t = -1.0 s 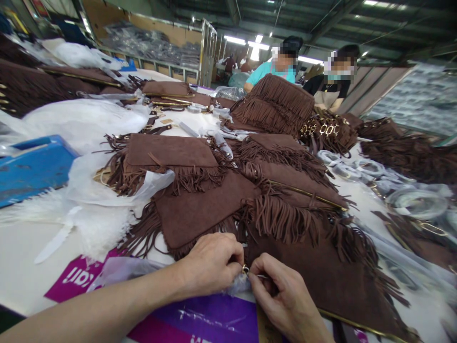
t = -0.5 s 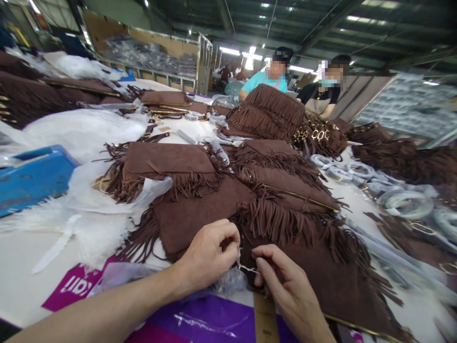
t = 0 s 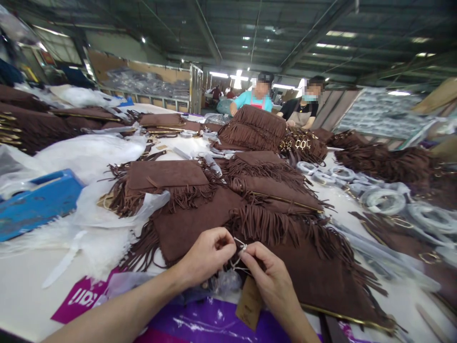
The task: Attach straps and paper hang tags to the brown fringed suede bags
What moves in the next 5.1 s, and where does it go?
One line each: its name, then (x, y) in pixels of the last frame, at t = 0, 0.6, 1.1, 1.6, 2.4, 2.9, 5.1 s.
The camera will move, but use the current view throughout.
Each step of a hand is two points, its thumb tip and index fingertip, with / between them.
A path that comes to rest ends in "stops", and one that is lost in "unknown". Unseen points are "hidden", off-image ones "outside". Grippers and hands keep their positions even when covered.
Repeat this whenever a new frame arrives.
brown paper hang tag: (249, 304) (247, 296) (247, 298) (250, 252) (239, 267) (196, 210) (192, 227)
left hand: (236, 249)/(236, 253) (237, 252)/(238, 263) (231, 247)/(230, 249) (233, 235)/(232, 240) (250, 269)/(249, 256) (198, 199)/(203, 199) unknown
right hand: (242, 253)/(243, 267) (246, 252)/(244, 264) (268, 304)/(239, 282) (252, 260)/(247, 258) (244, 261)/(243, 280) (244, 279)/(242, 265) unknown

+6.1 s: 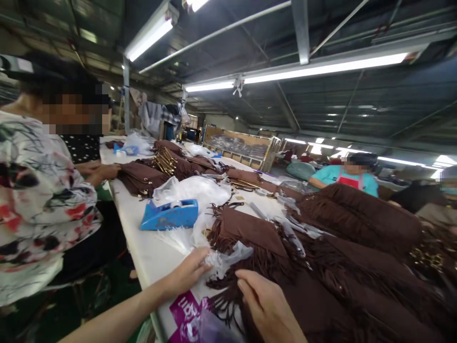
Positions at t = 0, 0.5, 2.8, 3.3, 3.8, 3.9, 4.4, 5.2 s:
right hand: (243, 281)/(233, 275) (219, 258)/(217, 251) unknown

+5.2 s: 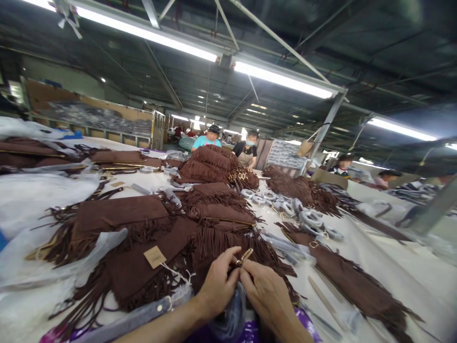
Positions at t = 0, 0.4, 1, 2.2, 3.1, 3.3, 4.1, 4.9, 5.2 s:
brown fringed suede bag: (236, 255) (236, 255) (245, 266) (244, 266) (249, 268) (247, 268) (243, 266) stops
coiled plastic-wrapped strap with gold clasps: (230, 313) (226, 314) (302, 339) outside stops
thin clear plastic fastener: hidden hidden hidden hidden (234, 268) (235, 269) (218, 274) (224, 266) (221, 277)
left hand: (237, 272)/(243, 253) (237, 258)/(240, 269) (244, 299)/(245, 280) (233, 251)/(226, 256) (217, 265)/(232, 269) (209, 282)/(219, 280) (214, 268)/(220, 266) (216, 277)/(218, 279) (215, 276)/(218, 278)
right hand: (246, 269)/(243, 280) (254, 271)/(248, 273) (340, 285)/(334, 292) (238, 278)/(235, 285) (234, 276)/(235, 284) (235, 278)/(235, 283) (222, 279)/(222, 289) (226, 271)/(223, 278) (227, 281)/(226, 292)

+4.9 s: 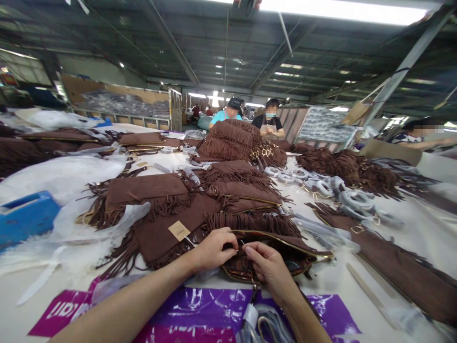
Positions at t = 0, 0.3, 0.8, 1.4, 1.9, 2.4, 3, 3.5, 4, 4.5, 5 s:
coiled plastic-wrapped strap with gold clasps: (263, 326) (263, 326) (263, 326) (251, 301) (246, 296) (243, 300) (242, 300) (246, 303) (247, 307) (246, 312) (248, 316)
thin clear plastic fastener: (243, 243) (240, 253) hidden hidden hidden hidden hidden hidden hidden hidden hidden
left hand: (235, 252)/(237, 255) (233, 251)/(237, 254) (232, 252)/(236, 258) (245, 267)/(246, 268) (241, 255)/(243, 256) (230, 246)/(234, 250) (232, 248)/(235, 257) (248, 262)/(247, 260) (238, 262)/(242, 270) (240, 263)/(244, 270) (237, 267)/(239, 273)
right hand: (245, 248)/(242, 255) (247, 257)/(245, 267) (243, 257)/(239, 266) (248, 224)/(241, 220) (254, 246)/(248, 242) (244, 253)/(241, 259) (257, 252)/(253, 253) (254, 259)/(250, 263) (250, 263)/(246, 267) (248, 265)/(247, 281) (249, 268)/(246, 281)

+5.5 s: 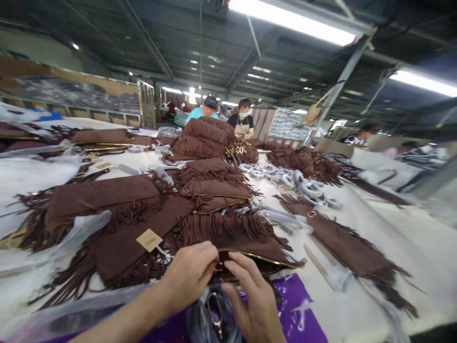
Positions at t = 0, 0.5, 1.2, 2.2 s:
brown fringed suede bag: (236, 244) (238, 253) (222, 260) (232, 252)
left hand: (213, 260)/(215, 271) (200, 259)/(208, 262) (199, 256)/(208, 258) (192, 299)/(204, 301)
right hand: (228, 286)/(221, 273) outside/(227, 327) unknown

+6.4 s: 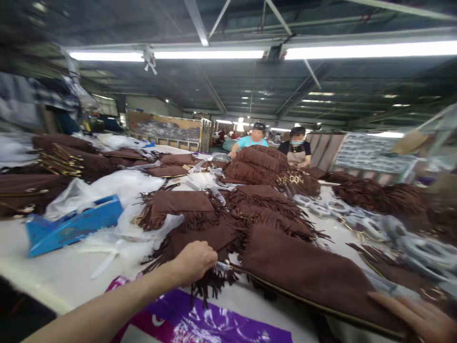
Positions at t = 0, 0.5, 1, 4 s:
left hand: (213, 263)/(207, 268) (152, 237)/(157, 241) (143, 256)/(153, 243) (387, 280)/(410, 289)

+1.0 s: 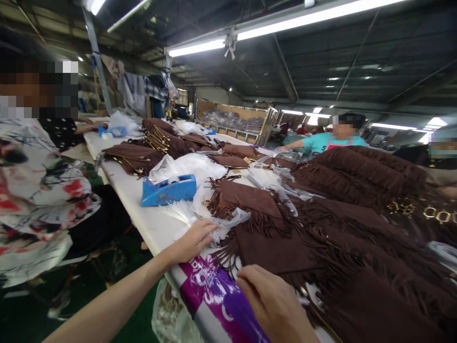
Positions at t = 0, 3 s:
left hand: (214, 237)/(221, 228) outside
right hand: (242, 283)/(239, 292) outside

